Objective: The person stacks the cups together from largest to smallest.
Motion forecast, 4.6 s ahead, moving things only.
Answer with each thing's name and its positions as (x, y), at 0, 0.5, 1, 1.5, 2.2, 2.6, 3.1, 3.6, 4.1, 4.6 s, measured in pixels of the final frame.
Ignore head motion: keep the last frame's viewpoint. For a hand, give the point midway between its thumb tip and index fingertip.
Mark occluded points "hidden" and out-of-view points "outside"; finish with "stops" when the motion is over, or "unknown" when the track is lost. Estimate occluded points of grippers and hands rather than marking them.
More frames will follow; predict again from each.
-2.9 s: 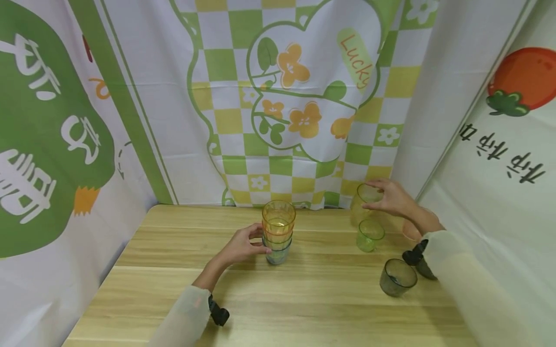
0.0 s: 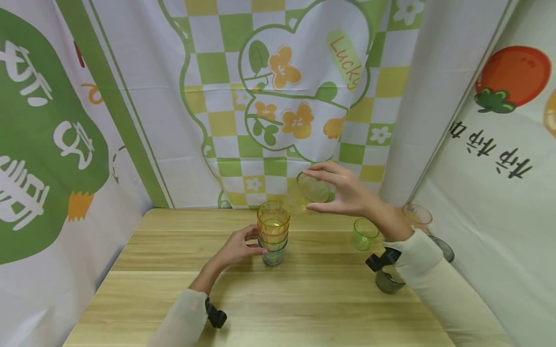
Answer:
translucent yellow cup: (308, 192) (289, 195) (280, 201) (277, 205) stops
right hand: (308, 190) (292, 192) (282, 197) (279, 202) (277, 207) (282, 207) (301, 208) (323, 210) (348, 216) (369, 225)

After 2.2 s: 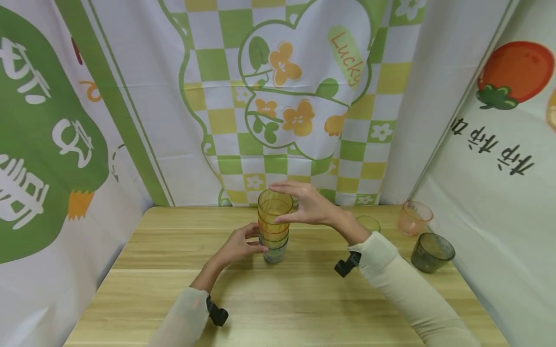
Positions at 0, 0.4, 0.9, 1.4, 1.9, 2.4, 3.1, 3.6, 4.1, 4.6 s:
right hand: (277, 205) (283, 205) (302, 206) (324, 208) (349, 214) (370, 223) (397, 233) (415, 239) (421, 243) (427, 245)

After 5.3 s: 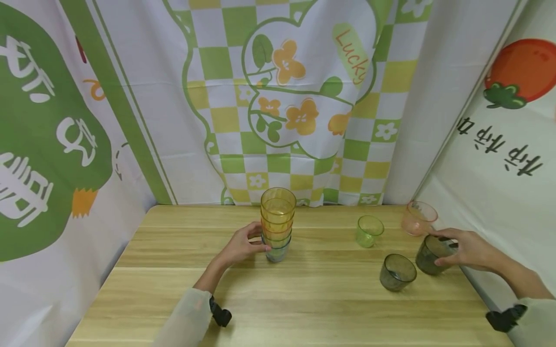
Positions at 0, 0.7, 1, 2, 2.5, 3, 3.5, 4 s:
translucent dark gray cup: (435, 254) (439, 242) (433, 237) (408, 227) (396, 224) (380, 218) (364, 211) (344, 201)
right hand: (433, 247) (435, 236) (430, 230) (406, 220) (394, 217) (381, 210) (366, 204) (347, 195)

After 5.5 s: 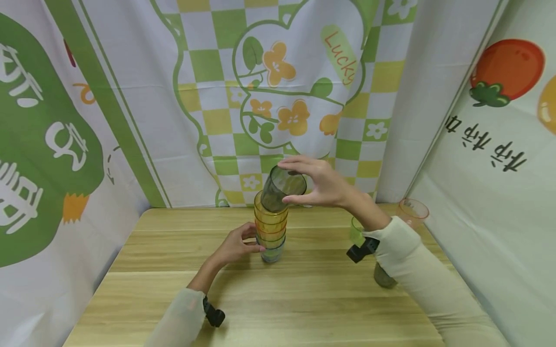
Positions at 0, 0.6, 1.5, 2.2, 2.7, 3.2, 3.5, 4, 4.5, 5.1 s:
translucent dark gray cup: (282, 188) (275, 194) stops
right hand: (286, 184) (274, 191) (281, 194) (311, 198) (331, 203) (355, 206) (366, 209) (387, 207) (398, 206) (403, 209)

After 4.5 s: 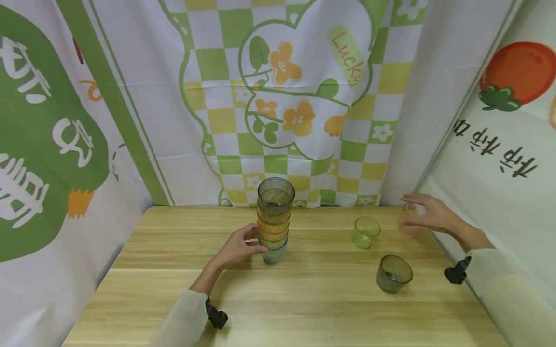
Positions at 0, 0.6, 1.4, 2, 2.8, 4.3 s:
translucent pink cup: (414, 220) (414, 220) (412, 221) (412, 223) (412, 211) (372, 200)
right hand: (403, 210) (407, 213) (409, 215) (408, 215) (409, 205) (370, 197)

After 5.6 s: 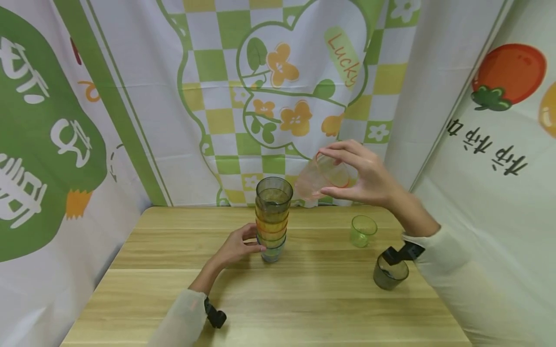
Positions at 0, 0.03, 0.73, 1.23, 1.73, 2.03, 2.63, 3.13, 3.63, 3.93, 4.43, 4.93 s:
translucent pink cup: (321, 177) (318, 177) (291, 174) (282, 180) (276, 185) stops
right hand: (324, 171) (322, 170) (294, 170) (281, 177) (276, 184) (276, 185) (284, 186) (305, 191) (324, 203) (336, 215) (355, 233) (368, 249)

